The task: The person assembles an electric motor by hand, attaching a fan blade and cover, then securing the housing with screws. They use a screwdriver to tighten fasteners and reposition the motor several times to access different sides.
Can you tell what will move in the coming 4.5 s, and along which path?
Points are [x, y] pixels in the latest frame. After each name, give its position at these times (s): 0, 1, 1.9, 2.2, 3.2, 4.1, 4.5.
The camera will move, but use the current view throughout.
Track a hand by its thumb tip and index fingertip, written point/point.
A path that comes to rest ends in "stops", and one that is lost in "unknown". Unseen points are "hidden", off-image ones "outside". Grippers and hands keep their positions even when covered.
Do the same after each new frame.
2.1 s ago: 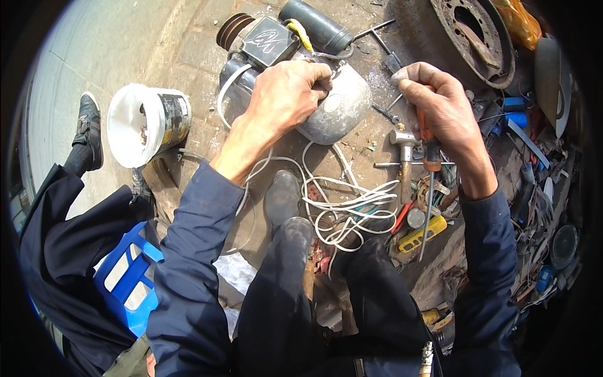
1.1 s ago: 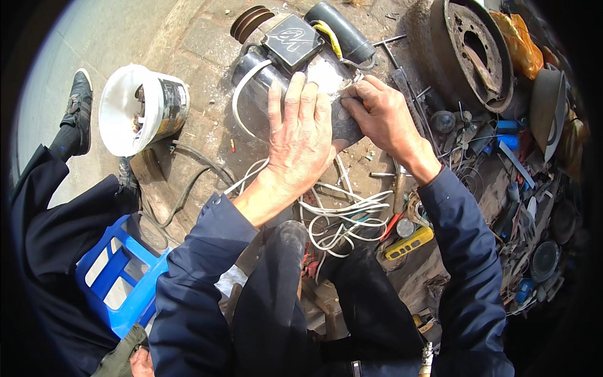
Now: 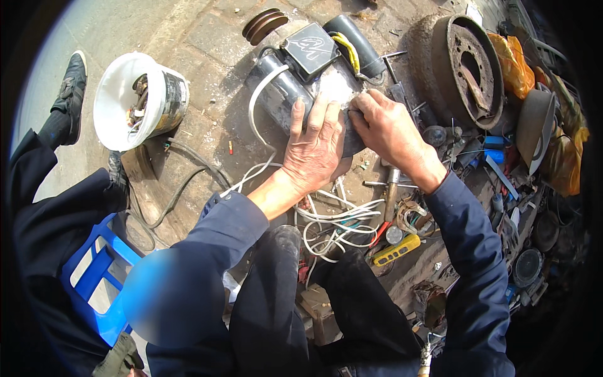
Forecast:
orange and black screwdriver: hidden hidden [464, 132] [439, 114] [424, 117] stops
right hand: [353, 115]/[360, 108] [355, 118]/[354, 108] [567, 117]/[548, 152] [545, 95]/[517, 134] [433, 140]/[453, 100] [440, 128]/[459, 88] [444, 126]/[453, 87]

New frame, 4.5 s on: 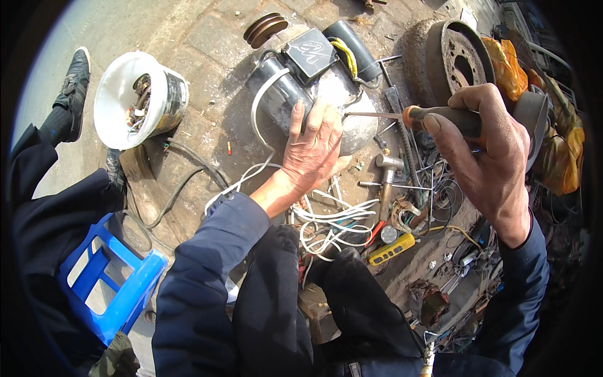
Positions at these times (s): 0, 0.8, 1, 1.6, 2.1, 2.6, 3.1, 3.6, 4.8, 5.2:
orange and black screwdriver: [419, 118] [420, 115] [423, 110] [555, 103] [529, 130] hidden [570, 117] [521, 115] [514, 117] [524, 93]
left hand: [346, 160]/[333, 115] [346, 160]/[334, 115] [346, 160]/[334, 117] [340, 161]/[330, 114] [338, 159]/[326, 116] [340, 159]/[328, 115] [342, 159]/[330, 116] [396, 342]/[403, 333] [334, 35]/[319, 27] [331, 36]/[319, 32]
right hand: [435, 125]/[443, 90] [438, 122]/[451, 99] [429, 124]/[451, 96] [421, 125]/[450, 101] [412, 140]/[423, 112] [417, 121]/[446, 110] [431, 124]/[456, 106] [426, 127]/[451, 96] [423, 132]/[452, 107] [431, 127]/[444, 97]

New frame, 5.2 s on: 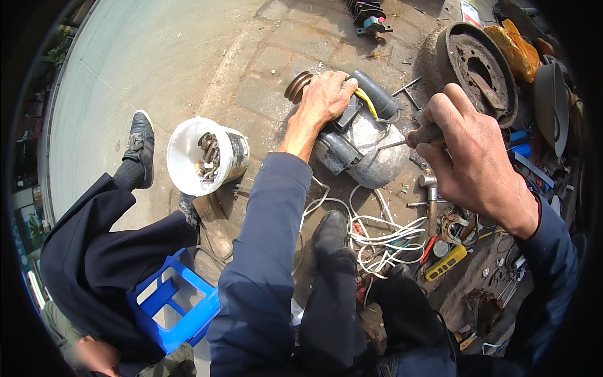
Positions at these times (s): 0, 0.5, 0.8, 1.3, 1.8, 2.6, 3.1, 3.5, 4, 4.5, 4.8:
grey electric motor with white cord: [353, 130] [353, 130] [353, 130] [353, 130] [351, 130] [366, 149] [382, 143] [370, 136] [369, 144] [344, 147] [342, 146]
orange and black screwdriver: [416, 138] [424, 149] [487, 162] [449, 238] hidden hidden hidden hidden [457, 227] stops
left hand: [353, 82]/[344, 79] [351, 83]/[345, 79] [345, 82]/[342, 79] [282, 97]/[278, 92] [308, 139]/[324, 133] [324, 143]/[345, 140] [318, 125]/[332, 127] [355, 136]/[336, 116] [313, 126]/[307, 117] [278, 129]/[292, 122] [276, 128]/[290, 122]
right hand: [434, 150]/[432, 125] [424, 160]/[422, 134] [475, 178]/[483, 164] [449, 250]/[455, 246] [386, 106]/[383, 114] [398, 142]/[392, 140] [416, 135]/[411, 139] [392, 126]/[403, 143] [398, 124]/[402, 129] [384, 139]/[382, 153] [399, 195]/[402, 192]

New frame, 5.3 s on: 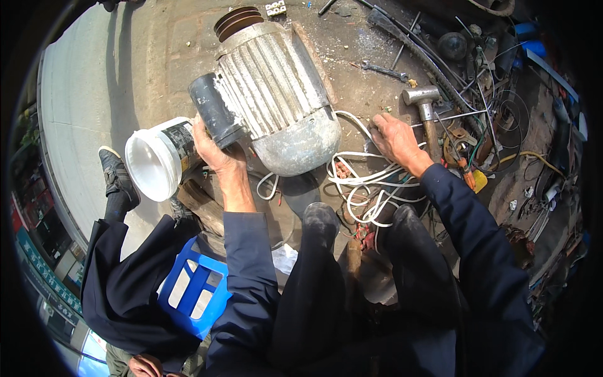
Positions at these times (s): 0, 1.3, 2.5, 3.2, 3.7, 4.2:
orange and black screwdriver: [466, 174] [466, 174] [466, 174] [466, 174] [466, 174] [466, 156]
left hand: [196, 119]/[207, 105] [320, 160]/[296, 123] [321, 162]/[297, 124] [322, 161]/[298, 122] [320, 158]/[294, 123] [320, 160]/[292, 123]
right hand: [375, 132]/[378, 125] [321, 132]/[321, 123] [325, 127]/[321, 117] [332, 132]/[327, 122] [316, 131]/[320, 121] [462, 157]/[469, 151]

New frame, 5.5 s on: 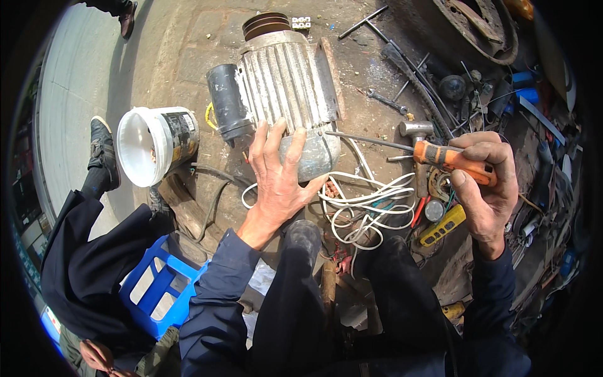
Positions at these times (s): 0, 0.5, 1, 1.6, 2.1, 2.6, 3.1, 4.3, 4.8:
orange and black screwdriver: hidden [419, 150] [415, 135] [414, 137] [415, 132] [412, 132] [413, 134] [411, 139] [460, 120]

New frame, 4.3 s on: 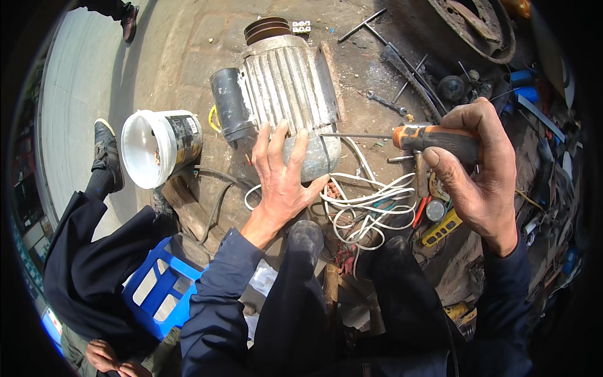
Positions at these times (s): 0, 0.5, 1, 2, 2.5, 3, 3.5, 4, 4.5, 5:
grey electric motor with white cord: [279, 98] [285, 98] [274, 106] [271, 103] [329, 87] [348, 91] [308, 113] [300, 110] [297, 115] [304, 110]
orange and black screwdriver: [407, 138] [464, 119] [450, 181] stops
left hand: [320, 175]/[306, 132] [316, 176]/[301, 134] [224, 144]/[234, 137] [223, 109]/[233, 104] [254, 101]/[264, 99] [286, 77]/[301, 79] [280, 140]/[280, 125] [251, 128]/[266, 120] [277, 148]/[292, 139] [265, 177]/[242, 154]
right hand: [432, 155]/[447, 123] [478, 143]/[486, 128] [454, 189]/[459, 186] [278, 104]/[292, 64] [359, 53]/[365, 43] [375, 49]/[367, 41] [298, 58]/[292, 51] [361, 140]/[374, 117] [363, 117]/[372, 93] [338, 139]/[315, 139]

